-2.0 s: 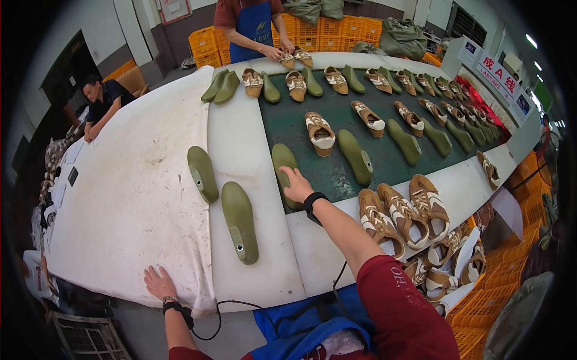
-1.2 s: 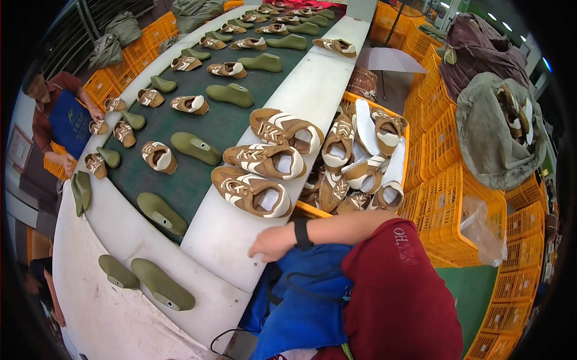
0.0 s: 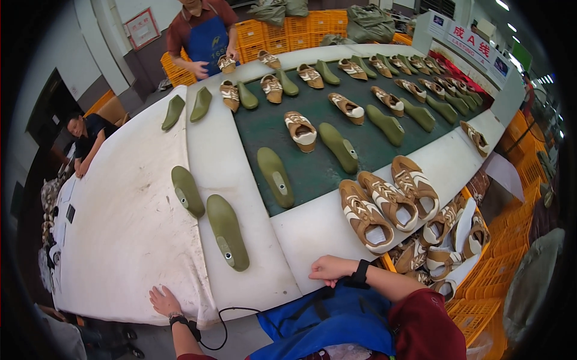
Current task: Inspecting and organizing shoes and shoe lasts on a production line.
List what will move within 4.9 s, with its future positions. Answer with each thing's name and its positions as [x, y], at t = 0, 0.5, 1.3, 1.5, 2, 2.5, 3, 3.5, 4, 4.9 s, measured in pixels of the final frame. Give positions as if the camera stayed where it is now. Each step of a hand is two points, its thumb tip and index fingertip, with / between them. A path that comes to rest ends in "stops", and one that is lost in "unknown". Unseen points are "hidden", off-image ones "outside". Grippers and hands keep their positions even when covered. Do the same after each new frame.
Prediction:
brown and white sneaker: [365, 216] [365, 216] [365, 216] [365, 216] [365, 216] [365, 216] [365, 216] [365, 216] [366, 218] [258, 143]
right hand: [311, 277]/[321, 280] [312, 274]/[321, 278] [317, 270]/[326, 275] [318, 270]/[326, 274] [319, 271]/[327, 274] [314, 273]/[323, 277] [314, 274]/[324, 278] [311, 274]/[321, 278] [383, 248]/[384, 234] [266, 157]/[263, 147]

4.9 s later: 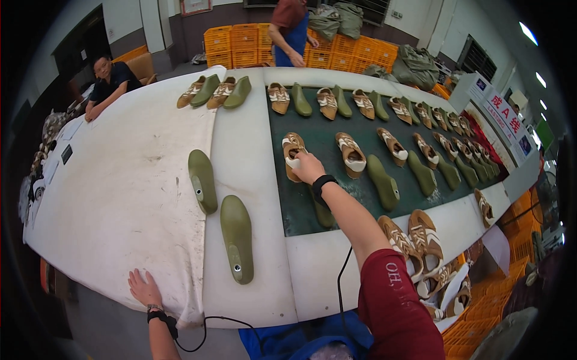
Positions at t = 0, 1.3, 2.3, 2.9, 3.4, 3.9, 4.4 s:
brown and white sneaker: [294, 156] [441, 196] stops
right hand: [295, 172]/[295, 160] [342, 284]/[344, 274] [341, 286]/[343, 275] [341, 284]/[342, 274] [343, 286]/[343, 274] stops

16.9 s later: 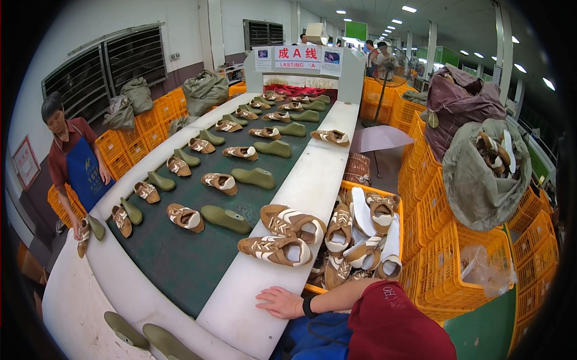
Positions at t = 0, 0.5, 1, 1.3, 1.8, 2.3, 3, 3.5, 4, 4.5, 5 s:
green shoe last: [170, 344] [170, 344] [170, 344] [170, 344] [170, 344] [170, 344] [182, 256] [187, 252] stops
brown and white sneaker: [275, 249] [275, 249] [275, 249] [275, 249] [275, 249] [275, 249] [275, 249] [274, 249] [273, 249] [173, 246] [164, 231]

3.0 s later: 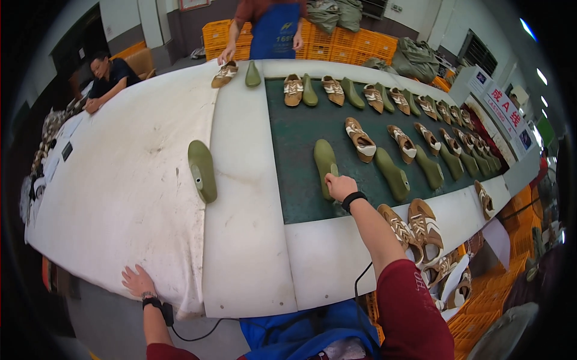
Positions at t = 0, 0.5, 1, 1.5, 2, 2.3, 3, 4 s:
green shoe last: [325, 167] [337, 170] stops
brown and white sneaker: [400, 231] [399, 234] [397, 238] [322, 152] [313, 130] stops
green shoe last: [202, 170] [202, 170] [202, 170] [202, 170] [202, 170] [203, 170] [244, 257] [254, 239]
left hand: [136, 266]/[126, 268] [131, 266]/[121, 269] [137, 260]/[125, 262] [136, 268]/[125, 269] [136, 274]/[125, 274] [139, 272]/[127, 271] [205, 253]/[194, 242] [257, 261]/[254, 244]
right hand: [328, 182]/[329, 181] [365, 223]/[366, 220] [410, 263]/[412, 260] [333, 173]/[334, 172] [253, 149]/[248, 136] [192, 176]/[196, 166] [235, 245]/[242, 246] [241, 208]/[247, 208]

